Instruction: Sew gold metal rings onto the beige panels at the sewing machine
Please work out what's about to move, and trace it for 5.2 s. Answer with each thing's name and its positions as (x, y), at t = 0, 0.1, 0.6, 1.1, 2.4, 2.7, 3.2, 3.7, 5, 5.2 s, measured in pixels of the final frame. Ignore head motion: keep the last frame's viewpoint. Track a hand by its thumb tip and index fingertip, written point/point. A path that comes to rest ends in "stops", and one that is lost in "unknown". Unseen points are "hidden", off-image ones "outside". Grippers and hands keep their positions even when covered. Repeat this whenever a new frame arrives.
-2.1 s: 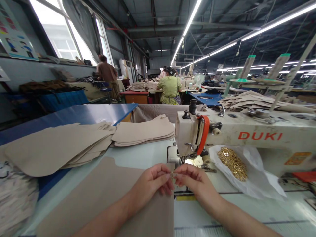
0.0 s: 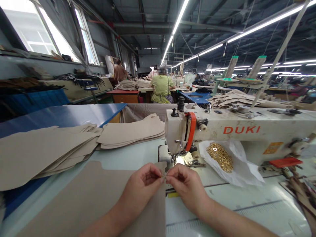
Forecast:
beige fabric panel: (104, 199) (104, 199) (104, 199) (104, 199) (108, 222) (108, 226) (110, 225) (113, 220) (114, 208) (114, 206)
left hand: (164, 179)/(160, 179) (163, 180)/(160, 180) (166, 180)/(166, 180) (163, 180)/(165, 183) (156, 187)/(159, 179) (167, 179)/(169, 185) (166, 178)/(170, 185) (167, 178)/(169, 184) (169, 176)/(169, 185) (170, 177)/(170, 184)
right hand: (166, 179)/(170, 182) (166, 179)/(170, 178) (165, 180)/(169, 184) (168, 181)/(167, 186) (171, 179)/(173, 181) (173, 178)/(174, 182) (172, 177)/(173, 180) (178, 179)/(176, 183) (174, 201)/(177, 201) (174, 200)/(176, 202)

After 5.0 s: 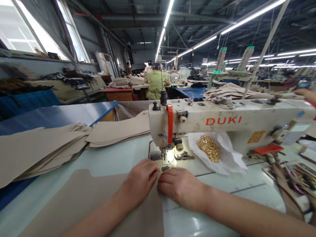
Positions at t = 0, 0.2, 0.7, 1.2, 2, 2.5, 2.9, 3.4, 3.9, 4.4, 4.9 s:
beige fabric panel: (101, 204) (102, 201) (106, 198) (102, 204) (103, 200) (117, 182) (119, 178) (117, 180) (120, 178) (118, 187) (115, 188)
left hand: (156, 170)/(157, 178) (157, 170)/(158, 177) (159, 169)/(160, 176) (160, 169)/(161, 176) (158, 167)/(163, 170) (163, 158)/(166, 159) (163, 156)/(166, 158) (163, 157)/(167, 159) (163, 156)/(166, 158) (162, 157)/(166, 158) (159, 164)/(166, 161)
right hand: (160, 193)/(164, 193) (160, 192)/(163, 194) (161, 191)/(164, 194) (160, 186)/(161, 186) (163, 182)/(165, 181) (167, 171)/(166, 168) (167, 166)/(167, 168) (166, 170)/(166, 169) (167, 168)/(167, 167) (167, 169)/(166, 167) (166, 175)/(165, 174)

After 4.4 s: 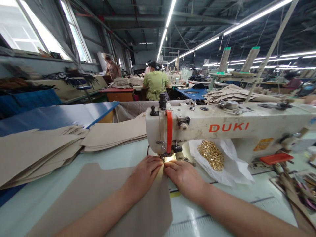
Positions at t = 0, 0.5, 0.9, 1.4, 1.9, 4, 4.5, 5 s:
beige fabric panel: (111, 199) (107, 201) (110, 194) (111, 193) (103, 195) (114, 133) stops
beige fabric panel: (25, 150) (25, 150) (25, 150) (25, 150) (25, 150) (25, 150) outside outside
left hand: (161, 165)/(165, 166) (157, 173)/(165, 169) (157, 171)/(165, 168) (156, 169)/(165, 166) (155, 171)/(163, 167) (92, 145)/(90, 135) outside (122, 229)/(132, 226)
right hand: (166, 177)/(165, 175) (164, 185)/(164, 183) (164, 183)/(163, 181) (164, 182)/(162, 180) (161, 185)/(161, 184) (154, 203)/(149, 201) (158, 202)/(150, 205) (158, 201)/(145, 192)

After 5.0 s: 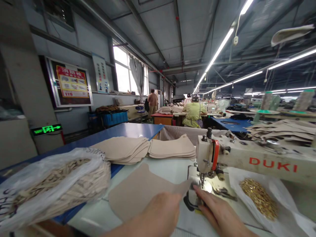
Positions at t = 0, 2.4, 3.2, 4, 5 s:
beige fabric panel: (143, 191) (157, 180) stops
small beige fabric loop: hidden hidden (203, 188) (196, 179) (196, 180)
left hand: (180, 208)/(184, 214) (118, 165)/(123, 162) (198, 193)/(202, 190) (194, 179)/(194, 179) (194, 179)/(195, 181)
right hand: (203, 206)/(193, 193) (198, 207)/(191, 207) (203, 189)/(203, 191) (250, 184)/(246, 188) (242, 177)/(243, 177)

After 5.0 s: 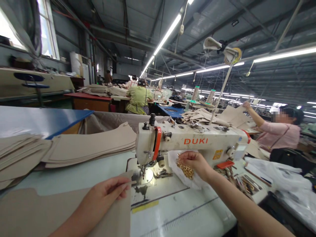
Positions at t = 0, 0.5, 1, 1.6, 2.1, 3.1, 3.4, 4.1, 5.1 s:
beige fabric panel: (59, 214) (59, 214) (59, 214) (59, 214) (59, 214) (59, 214) (59, 214) (59, 214) outside
gold metal ring: (179, 158) (165, 178) (132, 191) (135, 188) (130, 193) (130, 194) (131, 190) (131, 190) hidden
small beige fabric loop: (132, 184) (131, 189) (130, 190) (131, 190) (125, 194) (129, 194) (131, 191) (132, 192) (132, 194)
left hand: (129, 184)/(131, 184) (129, 191)/(132, 194) (128, 193)/(133, 194) (131, 192)/(128, 192) (130, 183)/(128, 190) (125, 198)/(126, 198) (129, 194)/(126, 196) (129, 191)/(125, 192) (117, 202)/(122, 196)
right hand: (178, 160)/(178, 159) (165, 182)/(166, 177) (133, 193)/(136, 189) (135, 190)/(135, 187) (131, 192)/(133, 192) (133, 198)/(132, 199) (137, 192)/(136, 197) (135, 192)/(134, 193) (136, 195)/(136, 195)

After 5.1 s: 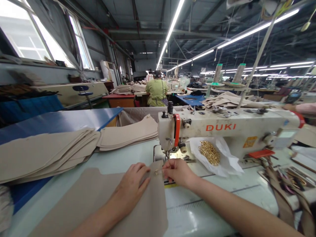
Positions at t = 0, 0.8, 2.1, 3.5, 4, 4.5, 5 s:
beige fabric panel: (106, 202) (108, 207) (111, 201) (112, 201) (111, 203) (122, 191) (126, 183)
left hand: (149, 177)/(152, 173) (160, 172)/(163, 178) (162, 170)/(163, 176) (163, 170)/(164, 175) (161, 172)/(165, 175) (167, 164)/(171, 166) (167, 159)/(171, 162)
right hand: (163, 174)/(163, 174) (164, 173)/(165, 177) (164, 192)/(167, 193) (164, 187)/(163, 185) (164, 185)/(165, 185) (170, 177)/(171, 177) (171, 171)/(171, 171)

